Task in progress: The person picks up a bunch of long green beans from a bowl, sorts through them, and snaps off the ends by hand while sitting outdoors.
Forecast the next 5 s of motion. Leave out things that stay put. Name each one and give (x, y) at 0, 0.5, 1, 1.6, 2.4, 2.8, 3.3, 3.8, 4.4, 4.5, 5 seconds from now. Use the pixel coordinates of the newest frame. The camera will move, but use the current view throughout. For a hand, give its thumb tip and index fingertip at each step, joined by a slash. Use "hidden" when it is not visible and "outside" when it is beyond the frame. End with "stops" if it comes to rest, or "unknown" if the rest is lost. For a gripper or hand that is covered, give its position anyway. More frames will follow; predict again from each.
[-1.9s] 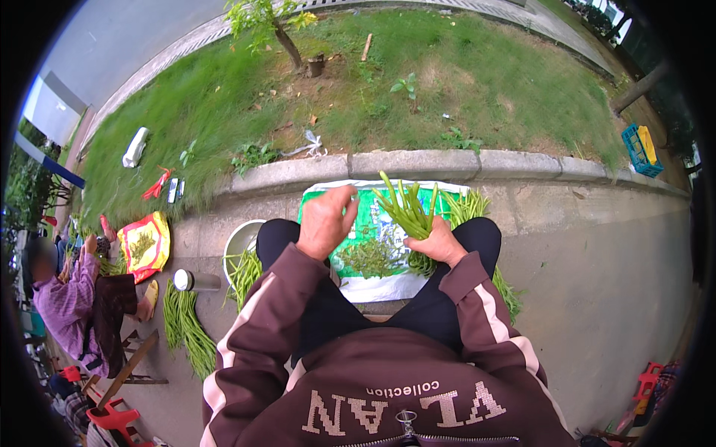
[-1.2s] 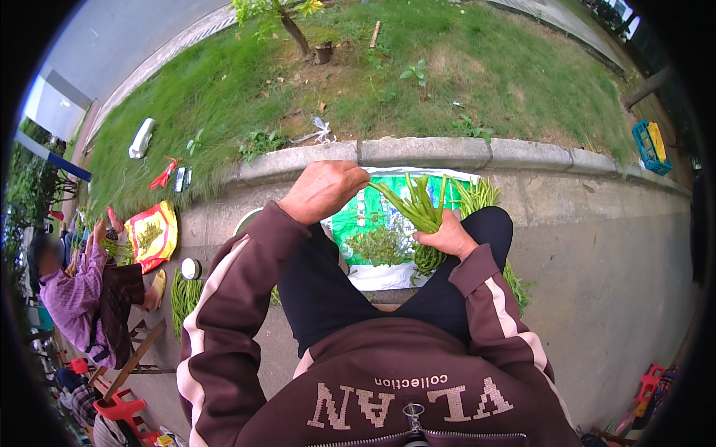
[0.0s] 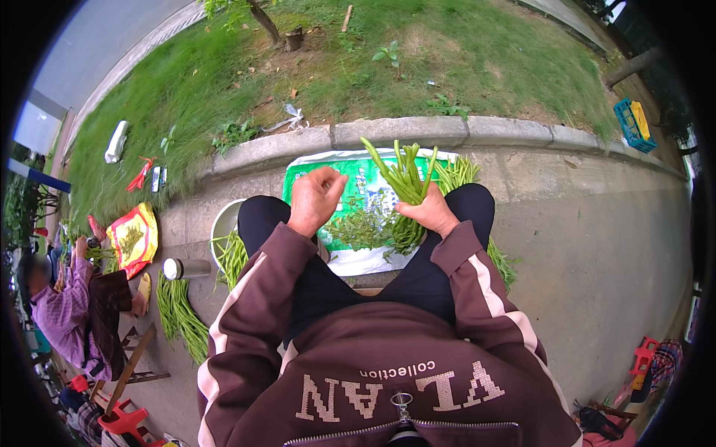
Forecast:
bunch of long green leafy stalks: (411, 201) (397, 205) (398, 206) (400, 202) (414, 202) (412, 206) (418, 203) (418, 206) (437, 201) stops
left hand: (338, 181)/(336, 179) (391, 175)/(407, 161) (390, 185)/(389, 180) (370, 173)/(369, 172) (339, 188)/(337, 189) (344, 154)/(347, 130) (359, 152)/(357, 148) (353, 149)/(353, 144) (361, 189)/(362, 190) (361, 194)/(362, 193) (392, 224)/(392, 219)
right hand: (397, 206)/(396, 195) (390, 216)/(389, 205) (390, 215)/(392, 207) (392, 210)/(393, 201) (404, 192)/(405, 183) (401, 201)/(402, 191) (407, 203)/(407, 185) (410, 201)/(409, 183) (455, 178)/(455, 164) (459, 176)/(459, 163) (448, 177)/(448, 164)

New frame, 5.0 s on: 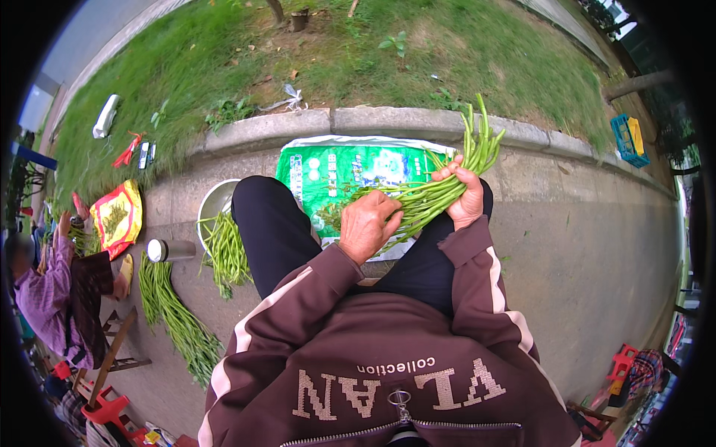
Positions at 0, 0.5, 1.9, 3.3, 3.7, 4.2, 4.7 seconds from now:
bunch of long green leafy stalks: (442, 193) (440, 193) (431, 197) (421, 199) stops
left hand: (398, 215)/(398, 209) (390, 214)/(389, 211) (364, 178)/(366, 170) (405, 184)/(404, 184) (376, 159)/(380, 164) (394, 166)/(398, 169) (388, 175)/(389, 173)
right hand: (457, 171)/(457, 159) (452, 168)/(452, 158) (441, 172)/(441, 160) (414, 187)/(412, 177) (419, 188)/(414, 168) (409, 198)/(401, 178) (411, 195)/(408, 183)

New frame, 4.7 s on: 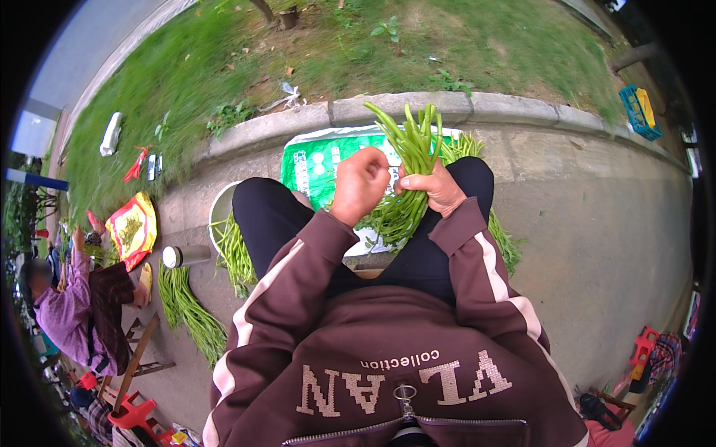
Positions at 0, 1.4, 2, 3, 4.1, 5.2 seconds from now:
bunch of long green leafy stalks: (415, 190) (417, 193) (418, 193) (417, 187) (442, 193) (430, 191)
left hand: (380, 163)/(381, 161) (399, 170)/(402, 164) (376, 160)/(377, 164) (402, 170)/(399, 156) (387, 173)/(385, 151) (412, 169)/(414, 174)
right hand: (405, 182)/(402, 170) (411, 185)/(400, 169) (413, 186)/(402, 171) (410, 174)/(404, 159) (452, 177)/(446, 159) (430, 181)/(414, 161)

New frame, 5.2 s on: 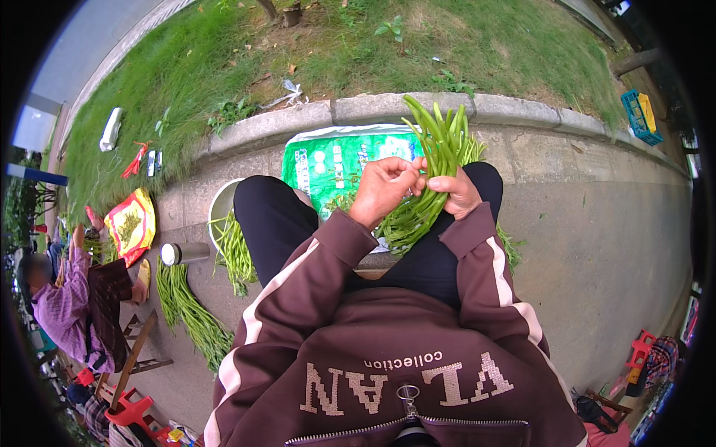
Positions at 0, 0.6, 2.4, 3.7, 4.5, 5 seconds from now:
bunch of long green leafy stalks: (434, 193) (432, 195) (412, 187) (422, 173) (422, 175) (428, 165)
left hand: (417, 170)/(419, 175) (418, 171)/(421, 176) (348, 153)/(354, 137) (366, 168)/(368, 158) (379, 158)/(381, 150) (372, 148)/(373, 136)
right hand: (435, 183)/(419, 162) (432, 186)/(412, 159) (399, 200)/(395, 185) (424, 174)/(413, 162) (413, 179)/(408, 163) (417, 173)/(414, 158)

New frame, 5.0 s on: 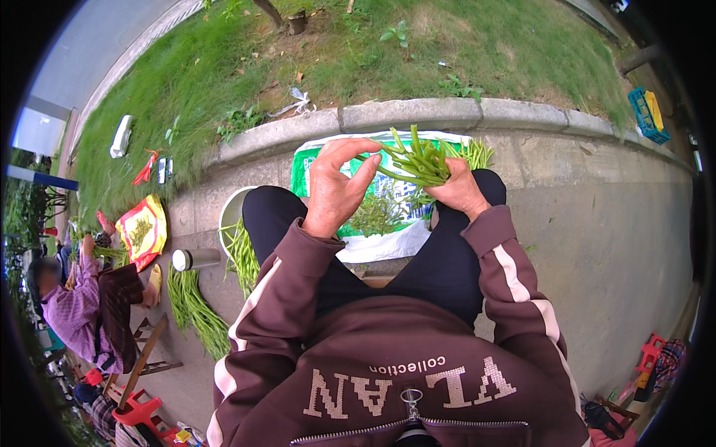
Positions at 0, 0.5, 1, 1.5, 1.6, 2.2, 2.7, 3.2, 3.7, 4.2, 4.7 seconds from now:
bunch of long green leafy stalks: (433, 173) (430, 184) (412, 187) (417, 188) (416, 189) (399, 187) (406, 167) (438, 178) (443, 184) (444, 185) (448, 190)
left hand: (375, 159)/(375, 147) (393, 169)/(401, 152) (388, 173)/(397, 159) (400, 195)/(402, 187) (394, 196)/(399, 189) (372, 190)/(376, 185) (357, 189)/(353, 188) (353, 152)/(360, 150) (386, 129)/(385, 114) (381, 124)/(387, 112) (398, 128)/(403, 117)
right hand: (422, 182)/(419, 167) (420, 193)/(415, 179) (408, 192)/(407, 182) (408, 192)/(407, 182) (408, 193)/(407, 183) (407, 199)/(399, 180) (403, 183)/(399, 168) (422, 177)/(421, 163) (433, 185)/(425, 161) (433, 189)/(423, 164) (441, 194)/(430, 173)

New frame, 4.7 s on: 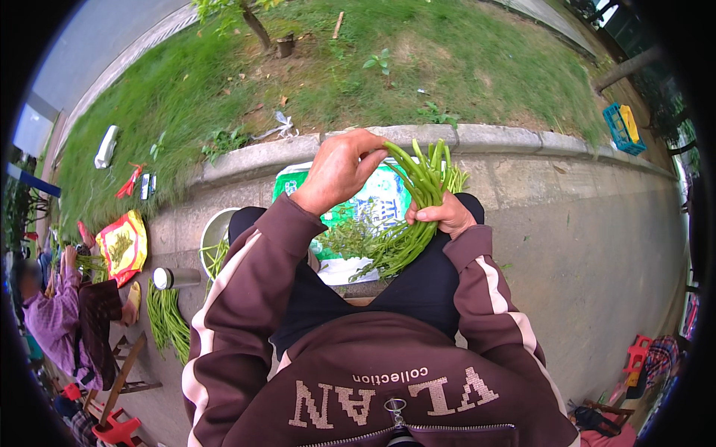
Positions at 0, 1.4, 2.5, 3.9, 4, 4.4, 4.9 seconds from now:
bunch of long green leafy stalks: (426, 212) (424, 209) (424, 210) (421, 215) (418, 211) (406, 165) (446, 187)
left hand: (383, 156)/(387, 146) (389, 185)/(390, 174) (390, 163)/(389, 166) (399, 177)/(396, 180) (385, 176)/(387, 182) (332, 180)/(334, 186) (361, 181)/(361, 179)
right hand: (420, 216)/(409, 197) (417, 202)/(409, 187) (414, 211)/(408, 186) (410, 219)/(398, 188) (403, 217)/(394, 192) (393, 168)/(395, 160) (457, 154)/(455, 139)

